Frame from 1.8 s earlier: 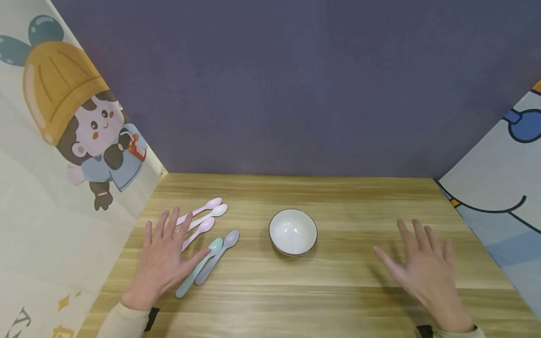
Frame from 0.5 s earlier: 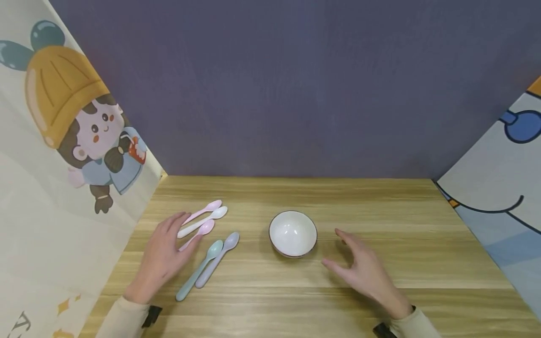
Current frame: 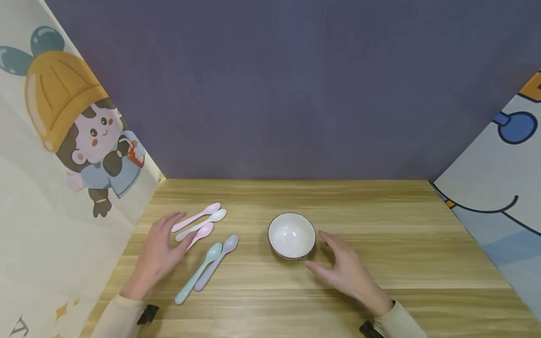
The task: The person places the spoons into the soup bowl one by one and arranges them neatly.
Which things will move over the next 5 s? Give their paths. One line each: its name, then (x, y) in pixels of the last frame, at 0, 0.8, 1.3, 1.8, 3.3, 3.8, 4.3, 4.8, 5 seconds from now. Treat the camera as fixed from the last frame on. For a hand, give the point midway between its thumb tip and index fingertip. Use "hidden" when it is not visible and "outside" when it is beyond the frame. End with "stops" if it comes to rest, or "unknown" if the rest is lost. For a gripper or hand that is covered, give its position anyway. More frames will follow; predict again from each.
left hand: (189, 225) (189, 212) (185, 209) (186, 211) (196, 215) (196, 218) stops

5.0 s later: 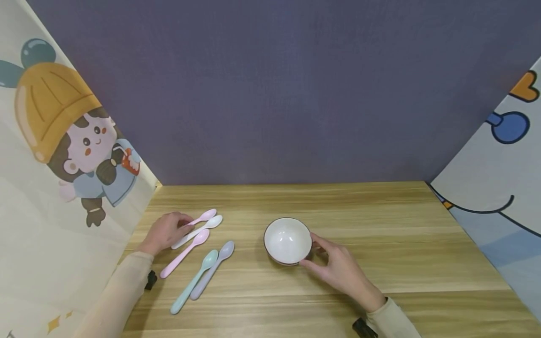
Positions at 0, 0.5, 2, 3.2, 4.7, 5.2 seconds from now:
light pink plastic spoon: (196, 221) (196, 220) (198, 218) (212, 226) (238, 232) (249, 234)
left hand: (193, 225) (193, 225) (193, 223) (207, 231) (236, 235) (246, 238)

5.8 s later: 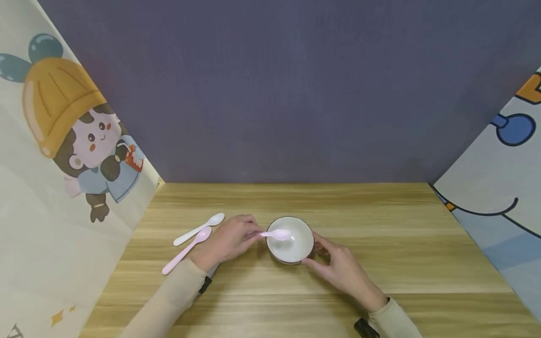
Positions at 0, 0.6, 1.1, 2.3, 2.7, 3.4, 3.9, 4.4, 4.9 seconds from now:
light pink plastic spoon: (266, 234) (272, 237) (276, 238) stops
left hand: (265, 238) (271, 240) (276, 240) (275, 235) (268, 234) (255, 231) (243, 231) (224, 229) (205, 225)

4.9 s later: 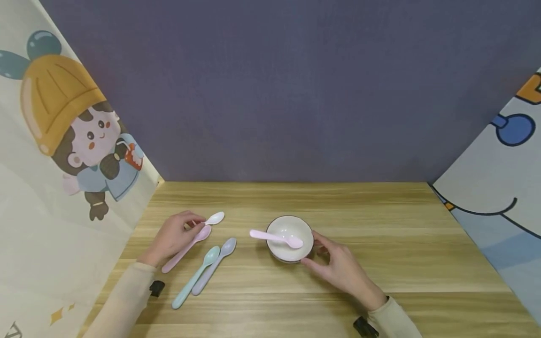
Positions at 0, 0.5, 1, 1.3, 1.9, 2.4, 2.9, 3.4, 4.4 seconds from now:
left hand: (205, 224) (199, 226) (197, 231) stops

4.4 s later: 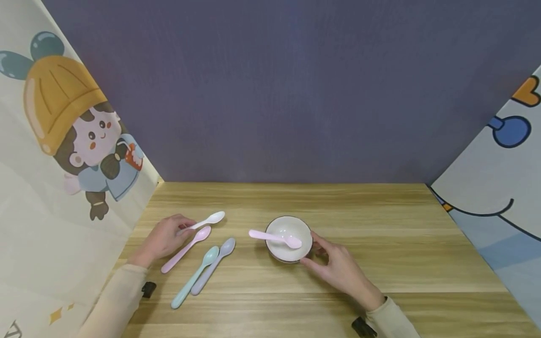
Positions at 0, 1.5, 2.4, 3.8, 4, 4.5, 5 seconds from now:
white plastic spoon: (201, 223) (208, 225) (212, 224) (222, 226) (224, 226) (227, 226) (233, 228)
left hand: (194, 229) (202, 231) (206, 230) (215, 230) (217, 230) (220, 231) (225, 233)

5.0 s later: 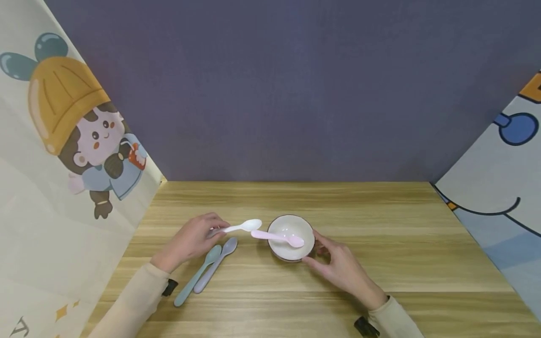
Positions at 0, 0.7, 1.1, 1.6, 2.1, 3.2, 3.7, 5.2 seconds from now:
white plastic spoon: (236, 227) (242, 230) (246, 231) (251, 231) (255, 234) (266, 234) (272, 235) (282, 237)
left hand: (228, 232) (234, 234) (238, 235) (243, 235) (247, 237) (258, 238) (265, 238) (277, 240)

